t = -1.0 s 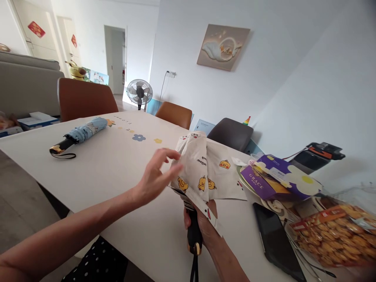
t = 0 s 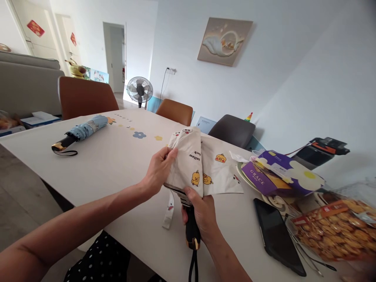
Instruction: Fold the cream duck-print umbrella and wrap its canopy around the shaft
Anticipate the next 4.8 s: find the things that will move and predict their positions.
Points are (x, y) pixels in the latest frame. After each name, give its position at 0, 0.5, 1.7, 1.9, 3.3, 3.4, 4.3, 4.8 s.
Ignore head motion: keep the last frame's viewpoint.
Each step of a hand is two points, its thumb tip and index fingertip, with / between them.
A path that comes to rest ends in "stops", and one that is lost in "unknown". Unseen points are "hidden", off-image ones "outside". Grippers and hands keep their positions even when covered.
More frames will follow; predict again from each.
cream duck-print umbrella: (189, 174) (185, 174) (181, 180) (180, 182) (185, 195) (185, 196) (184, 198) (198, 185)
left hand: (178, 149)/(173, 161) (170, 157)/(168, 159) (183, 145)/(196, 152) (179, 146)/(195, 155) (192, 163)/(201, 172) (195, 164)/(201, 174) (178, 142)/(184, 143) (203, 151)/(194, 159)
right hand: (185, 186)/(186, 201) (182, 186)/(183, 196) (179, 191)/(178, 208) (182, 190)/(180, 221) (191, 186)/(178, 183) (186, 186)/(176, 187) (185, 200)/(174, 201) (185, 184)/(190, 181)

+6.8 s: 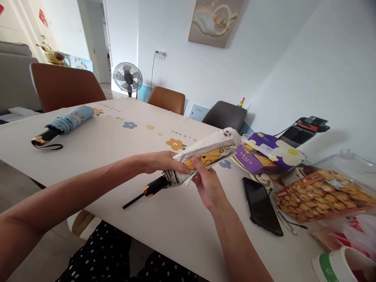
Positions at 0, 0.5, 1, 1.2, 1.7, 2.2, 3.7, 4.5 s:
cream duck-print umbrella: (197, 158) (197, 158) (191, 154) (191, 151) (207, 216) (208, 169) (189, 171) (178, 156)
left hand: (191, 172)/(194, 168) (193, 171)/(195, 169) (185, 164)/(194, 157) (180, 164)/(191, 157) (175, 193)/(177, 193) (175, 187)/(186, 163) (181, 185)/(180, 181) (179, 156)/(176, 163)
right hand: (193, 159)/(188, 152) (192, 161)/(195, 168) (215, 152)/(204, 169) (219, 150)/(208, 169) (211, 166)/(203, 155) (196, 171)/(199, 173) (189, 167)/(182, 176) (201, 158)/(202, 172)

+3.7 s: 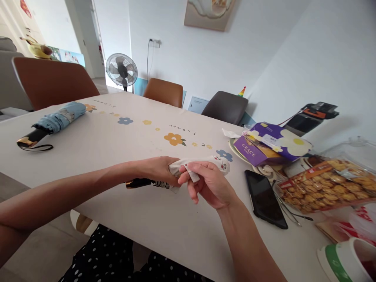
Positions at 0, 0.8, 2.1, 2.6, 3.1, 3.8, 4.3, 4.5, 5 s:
cream duck-print umbrella: (188, 168) (177, 152) (207, 162) (204, 158) (204, 158) (205, 158) (200, 161) (199, 161) (203, 160)
left hand: (180, 183)/(180, 179) (177, 152)/(175, 159) (191, 167)/(190, 170) (194, 176)/(190, 176) (189, 180)/(183, 172) (197, 163)/(186, 160) (199, 171)/(194, 182) (199, 173)/(191, 176) (196, 178)/(187, 176)
right hand: (188, 164)/(181, 174) (200, 153)/(203, 169) (208, 155)/(208, 151) (206, 155)/(203, 150) (206, 153)/(204, 147) (206, 154)/(204, 145) (203, 159)/(192, 154) (203, 153)/(196, 151) (200, 154)/(200, 153)

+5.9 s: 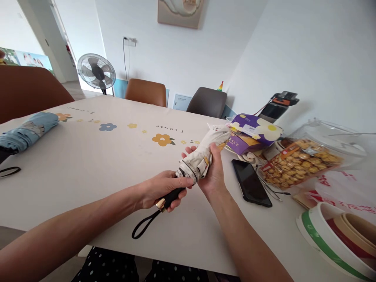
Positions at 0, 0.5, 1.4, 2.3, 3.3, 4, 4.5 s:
cream duck-print umbrella: (199, 160) (188, 145) (183, 151) (171, 149) (171, 151) stops
left hand: (194, 179)/(187, 191) (174, 168)/(167, 167) (168, 148)/(176, 154) (160, 138)/(163, 144) (166, 146)/(161, 152) (164, 144)/(159, 151) (171, 145)/(166, 156)
right hand: (213, 143)/(198, 147) (176, 157)/(174, 150) (192, 159)/(186, 165) (168, 168)/(171, 175) (169, 167)/(171, 176) (167, 167)/(171, 172) (166, 170)/(173, 170)

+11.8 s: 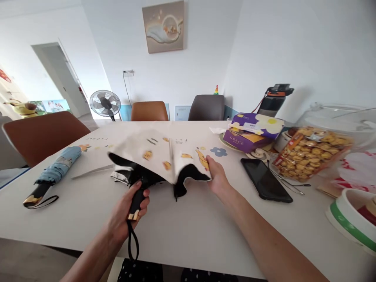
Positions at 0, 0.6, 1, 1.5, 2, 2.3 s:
cream duck-print umbrella: (154, 159) (170, 158) (164, 156) (164, 158) (166, 161) (157, 161)
left hand: (144, 184)/(142, 189) (175, 177)/(177, 181) (178, 182)/(176, 183) (177, 181)/(179, 180) stops
right hand: (205, 157)/(203, 161) (192, 162)/(195, 150) (176, 168)/(173, 151) (185, 153)/(182, 155) (208, 153)/(205, 157) (166, 167)/(167, 159)

